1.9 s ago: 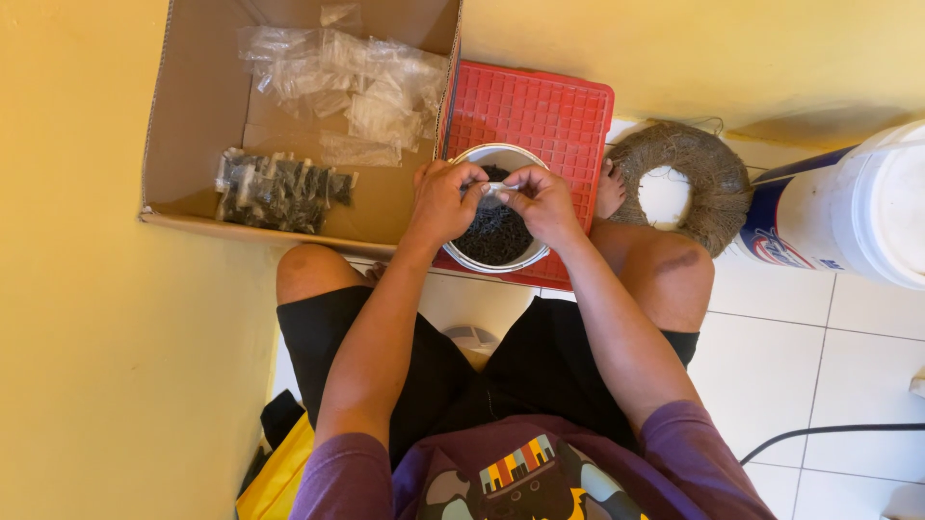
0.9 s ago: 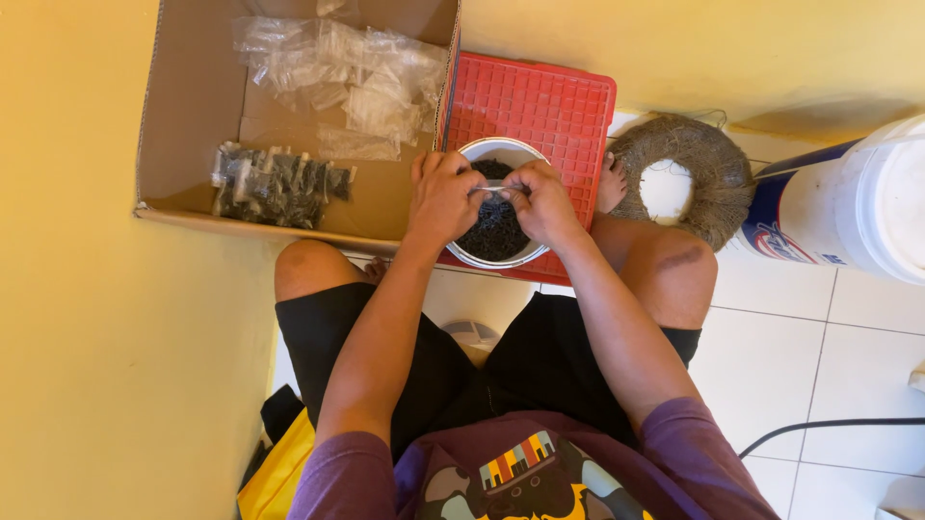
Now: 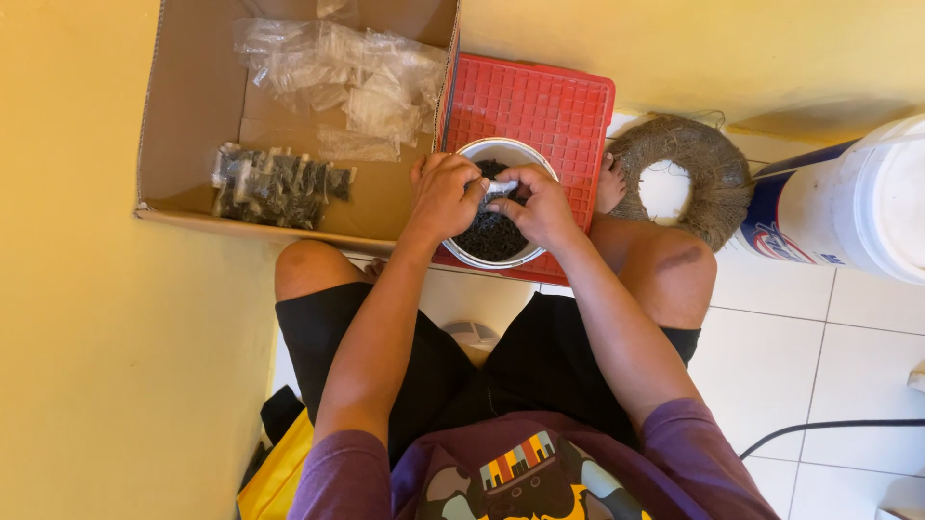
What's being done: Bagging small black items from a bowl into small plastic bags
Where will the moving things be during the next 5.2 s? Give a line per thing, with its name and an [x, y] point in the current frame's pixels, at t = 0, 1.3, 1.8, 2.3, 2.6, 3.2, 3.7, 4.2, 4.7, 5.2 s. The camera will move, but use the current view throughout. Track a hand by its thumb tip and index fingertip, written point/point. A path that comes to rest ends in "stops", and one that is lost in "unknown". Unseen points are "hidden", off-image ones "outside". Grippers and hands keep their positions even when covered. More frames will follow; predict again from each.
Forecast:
small plastic bag filled with black items: [497, 192] [494, 195] [494, 199] [504, 203] [511, 198] [503, 193] [503, 198] [504, 200] [501, 199] [442, 181]
left hand: [485, 184]/[480, 184] [489, 191]/[479, 185] [482, 186]/[481, 175] [505, 227]/[507, 187] [499, 210]/[514, 178] [496, 205]/[498, 176] [485, 220]/[491, 219] [482, 221]/[496, 217] [494, 213]/[483, 206] [434, 234]/[430, 210]
right hand: [489, 204]/[499, 177] [501, 196]/[499, 188] [504, 184]/[509, 191] [515, 183]/[522, 179] [522, 184]/[528, 182] [508, 217]/[505, 171] [515, 215]/[514, 186] [516, 213]/[515, 188] [505, 214]/[506, 190] [447, 197]/[437, 170]

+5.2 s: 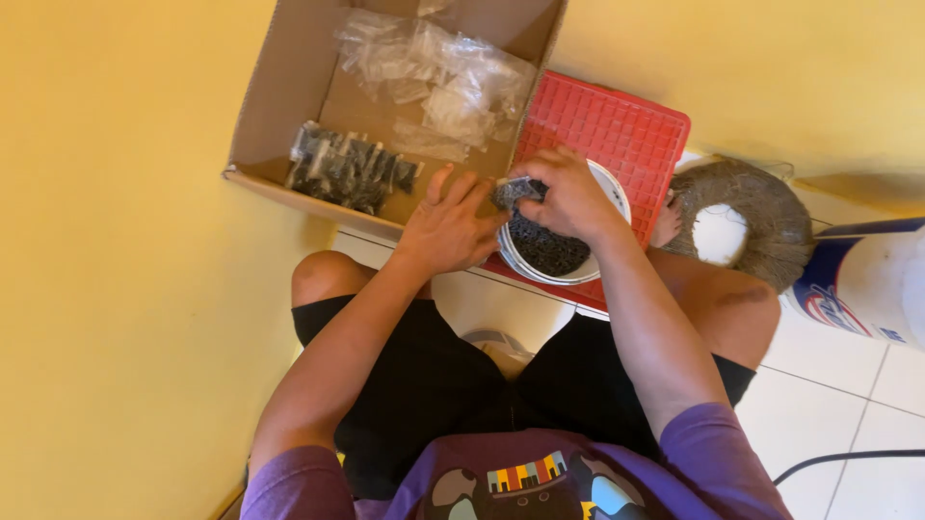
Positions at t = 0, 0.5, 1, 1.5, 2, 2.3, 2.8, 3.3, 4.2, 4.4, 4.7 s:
small plastic bag filled with black items: [519, 191] [426, 158] [390, 180] [395, 188] [391, 188] [391, 186] [395, 188] [399, 189] [405, 200] stops
left hand: [501, 240]/[501, 217] [411, 202]/[410, 192] [380, 200]/[378, 214] [382, 204]/[380, 212] [381, 202]/[378, 208] [379, 188]/[379, 191] [381, 191]/[384, 193] [389, 202]/[385, 206] [396, 212]/[392, 214] stops
right hand: [520, 207]/[516, 179] [440, 165]/[426, 146] [406, 182]/[394, 178] [409, 192]/[398, 191] [404, 194]/[395, 188] [403, 191]/[399, 183] [408, 197]/[407, 185] [411, 204]/[411, 186] [415, 216]/[413, 199] [406, 210]/[407, 199] [407, 211]/[409, 203]

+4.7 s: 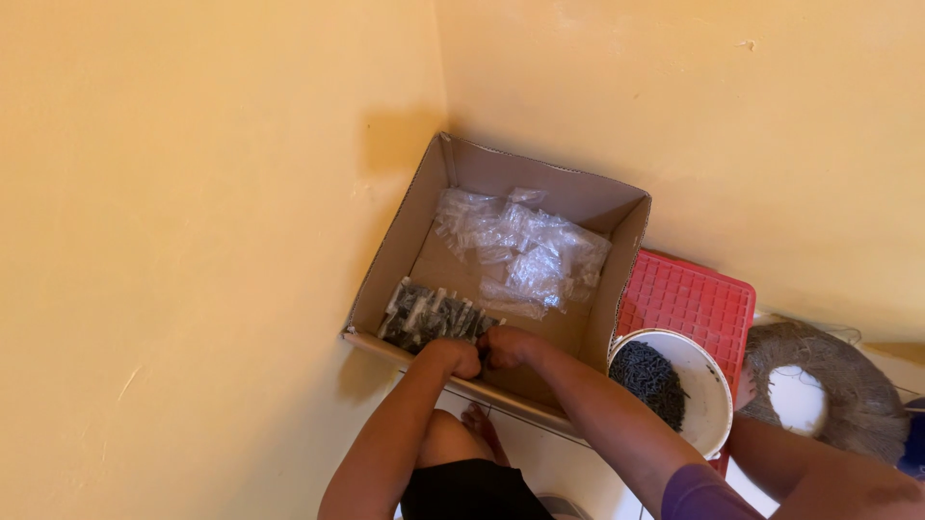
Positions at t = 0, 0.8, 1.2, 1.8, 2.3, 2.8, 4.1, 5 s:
small clear plastic bag: hidden hidden [542, 281] [547, 273] [643, 305] [693, 377] [683, 369] [693, 383]
left hand: [480, 367]/[467, 368] [508, 306]/[519, 300] [530, 280]/[511, 268] [538, 269]/[537, 267] [638, 306]/[639, 312] [681, 355]/[684, 360] [697, 375]/[693, 367] [677, 370]/[681, 379]
right hand: [483, 363]/[482, 353] [564, 290]/[555, 277] [566, 293]/[555, 276] [560, 282]/[552, 254] [645, 321]/[647, 288] [700, 399]/[698, 362] [681, 387]/[685, 380] [701, 397]/[714, 374]

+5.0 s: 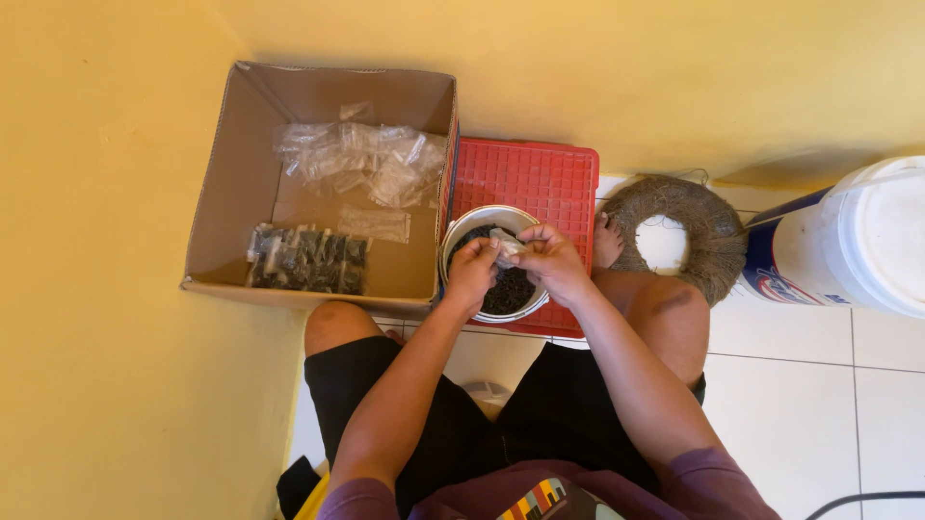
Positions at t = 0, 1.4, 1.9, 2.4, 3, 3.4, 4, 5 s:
left hand: [497, 241]/[502, 247] [489, 245]/[492, 248] [499, 247]/[499, 255] [493, 245]/[492, 249] [488, 239]/[485, 236] [484, 234]/[483, 227] [489, 237]/[494, 241] [496, 257]/[488, 252]
right hand: [510, 257]/[521, 234] [500, 267]/[501, 260] [514, 254]/[513, 244] [501, 270]/[507, 262] [507, 258]/[508, 250] stops

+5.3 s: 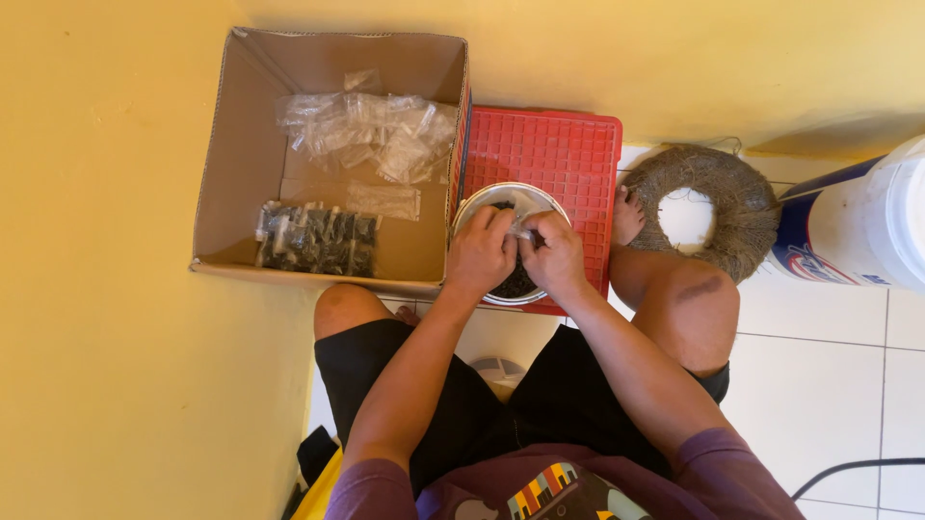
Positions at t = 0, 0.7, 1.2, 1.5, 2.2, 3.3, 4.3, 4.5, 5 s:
small clear plastic bag: [522, 220] [510, 220] [537, 209] [525, 211] [519, 219] [520, 225] [510, 219] [515, 218] [541, 208]
left hand: [508, 233]/[511, 222] [492, 232]/[487, 229] [531, 246]/[520, 238] [519, 225]/[512, 217] [505, 218]/[504, 221] [511, 226]/[502, 217] [495, 227]/[488, 228] [501, 228]/[491, 228] [522, 258]/[506, 249]
right hand: [522, 232]/[522, 227] [522, 232]/[527, 226] [558, 212]/[563, 209] [533, 219]/[540, 210] [529, 217]/[537, 208] [528, 222]/[529, 217] [520, 233]/[526, 226] [526, 226]/[530, 220] [557, 209]/[558, 205]

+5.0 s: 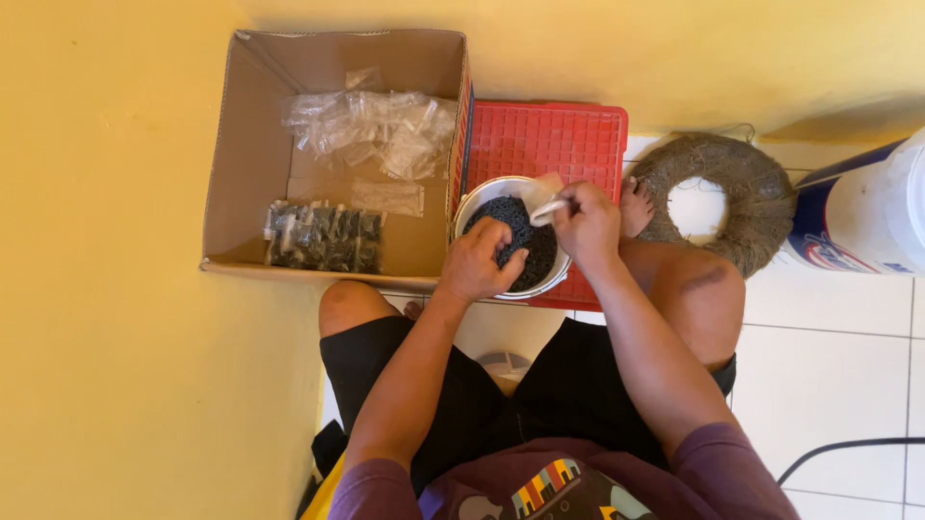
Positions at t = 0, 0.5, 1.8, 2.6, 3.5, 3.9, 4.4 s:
small clear plastic bag: [543, 202] [524, 212] [523, 234] [519, 237] [505, 247] stops
left hand: [523, 253]/[507, 244] [530, 238]/[519, 220] [502, 221]/[500, 202] [513, 252]/[513, 246] [495, 261]/[496, 255] [498, 261]/[498, 258] [492, 257]/[497, 249]
right hand: [560, 203]/[561, 199] [534, 217]/[535, 208] [542, 226]/[540, 219] [528, 236]/[529, 227] [508, 246]/[510, 233] stops

